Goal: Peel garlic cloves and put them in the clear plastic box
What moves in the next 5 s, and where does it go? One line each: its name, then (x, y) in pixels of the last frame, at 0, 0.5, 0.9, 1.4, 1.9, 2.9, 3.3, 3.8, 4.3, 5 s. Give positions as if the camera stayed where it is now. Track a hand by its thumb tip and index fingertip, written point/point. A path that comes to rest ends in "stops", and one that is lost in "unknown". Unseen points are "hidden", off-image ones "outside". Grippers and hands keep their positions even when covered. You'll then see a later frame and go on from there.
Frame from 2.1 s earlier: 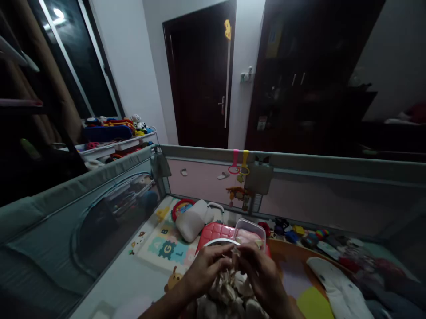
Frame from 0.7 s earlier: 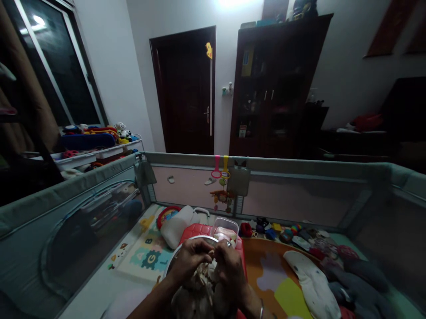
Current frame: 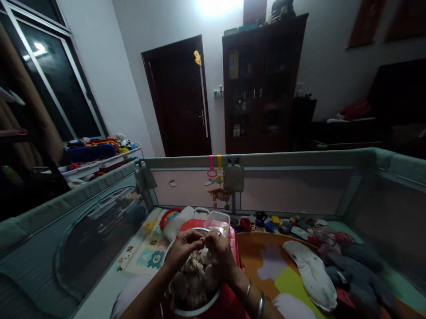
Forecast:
peeled garlic clove: (204, 239) (205, 232) (189, 216) (192, 225) (194, 224) (187, 222) (183, 217) (190, 222) (193, 222) (191, 225)
left hand: (206, 242)/(205, 241) (206, 233)/(205, 233) (189, 213)/(191, 213) (191, 224)/(192, 221) (196, 230)/(197, 222) (188, 225)/(190, 220) (183, 215)/(187, 213) (187, 222)/(189, 221) (190, 222)/(195, 222) (190, 219)/(195, 223)
right hand: (210, 240)/(206, 247) (210, 233)/(206, 242) (200, 242)/(194, 249) (198, 230)/(195, 234) (193, 221)/(195, 225) unknown

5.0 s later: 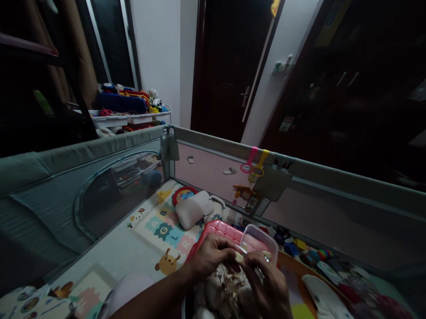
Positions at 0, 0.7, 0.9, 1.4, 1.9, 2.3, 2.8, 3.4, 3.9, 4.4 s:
peeled garlic clove: (239, 258) (232, 236) (234, 243) (239, 254) (256, 256) (248, 259) (242, 260) (246, 270) (250, 257) (249, 260)
left hand: (244, 255)/(244, 255) (233, 235)/(231, 238) (231, 240)/(231, 241) (240, 256)/(235, 256) (232, 265)/(233, 265) (241, 265)/(242, 266) (240, 260)/(240, 267) (240, 256)/(239, 266) (246, 262)/(251, 263) (244, 262)/(247, 263)
right hand: (245, 263)/(244, 271) (229, 271)/(229, 283) (236, 265)/(233, 269) (242, 260)/(240, 256) (254, 258)/(248, 255) (250, 258)/(247, 269) (242, 258)/(242, 264) (250, 262)/(247, 272) (252, 264)/(246, 253) (248, 259)/(244, 262)

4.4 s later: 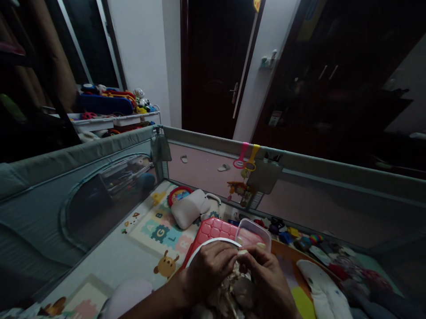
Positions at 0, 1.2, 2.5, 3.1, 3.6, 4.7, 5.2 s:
peeled garlic clove: (242, 253) (240, 255) (240, 258) (256, 235) hidden (260, 252) (260, 252)
left hand: (237, 256)/(241, 257) (235, 255)/(236, 261) (235, 254)/(236, 262) (223, 251)/(231, 252) (224, 253)/(224, 258) (224, 283)/(223, 286) (228, 286)/(237, 275)
right hand: (241, 252)/(238, 256) (242, 251)/(240, 269) (240, 255)/(237, 267) (257, 236)/(254, 228) (253, 242)/(249, 245) (238, 301)/(237, 299) (245, 286)/(242, 300)

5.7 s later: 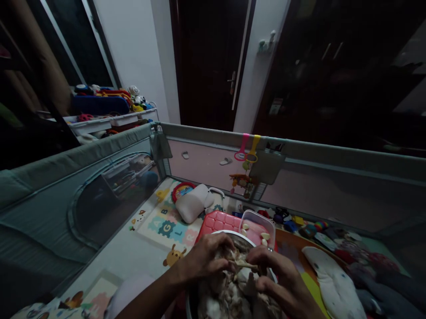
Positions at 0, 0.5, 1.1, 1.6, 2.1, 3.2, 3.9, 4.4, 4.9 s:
small garlic clove: hidden (241, 259) (239, 257) (241, 255) (242, 253) (239, 260) (251, 244) (244, 247) (241, 250)
dry garlic stalk: (244, 264) (250, 286) (240, 286) (236, 283) (233, 280) (244, 277) (238, 290) stops
left hand: (229, 265)/(234, 252) (233, 261)/(239, 255) (237, 254)/(238, 259) (226, 236)/(229, 245) (235, 256)/(242, 251) (241, 258)/(247, 254) (239, 259)/(242, 266) (241, 252)/(247, 253) (240, 254)/(242, 259)
right hand: (252, 274)/(250, 270) (241, 260)/(237, 255) (235, 267)/(234, 260) (243, 262)/(239, 252) (243, 257)/(239, 244) (245, 257)/(242, 265) (250, 240)/(254, 256) (243, 247)/(248, 260) (242, 249)/(245, 260)

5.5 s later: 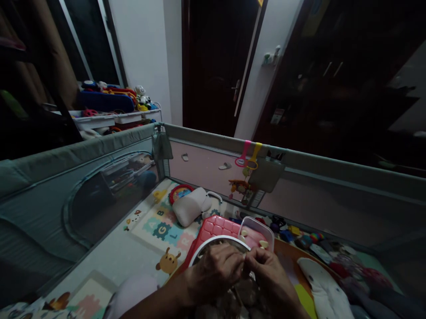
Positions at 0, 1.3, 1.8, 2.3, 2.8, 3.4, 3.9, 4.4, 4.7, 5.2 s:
left hand: (243, 261)/(244, 268) (224, 257)/(231, 260) (242, 262)/(246, 266) (240, 262)/(242, 269) (236, 252)/(237, 261) (224, 255)/(228, 258) (240, 255)/(244, 256) (242, 255)/(251, 256) (241, 253)/(245, 259) (232, 247)/(238, 256)
right hand: (245, 256)/(246, 270) (252, 252)/(247, 247) (245, 257)/(243, 260) (245, 257)/(246, 263) (243, 263)/(241, 262) (251, 253)/(252, 258) (246, 249)/(248, 258) (245, 249)/(246, 258) (245, 252)/(244, 257) (244, 254)/(248, 264)

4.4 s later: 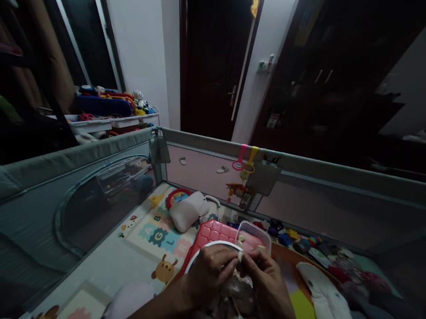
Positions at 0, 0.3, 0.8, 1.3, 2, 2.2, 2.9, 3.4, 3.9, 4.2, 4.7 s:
small garlic clove: (240, 256) (239, 255) (239, 262) (244, 262) (242, 259) (241, 260) (242, 258) (239, 259) (245, 254) (249, 257) (242, 256)
left hand: (238, 260)/(246, 261) (236, 258)/(241, 265) (228, 252)/(233, 261) (226, 255)/(231, 261) (238, 261)/(246, 267) (239, 262)/(247, 267) (240, 263)/(249, 264) (232, 259)/(237, 266) (227, 257)/(231, 260) (225, 257)/(237, 254) (237, 262)/(241, 267)
right hand: (241, 254)/(242, 263) (241, 257)/(240, 262) (240, 259)/(243, 270) (245, 258)/(248, 258) (240, 260)/(241, 252) (240, 263)/(241, 255) (241, 263)/(243, 254) (239, 264)/(242, 257) (242, 257)/(241, 252) (249, 253)/(245, 262) (241, 258)/(244, 259)

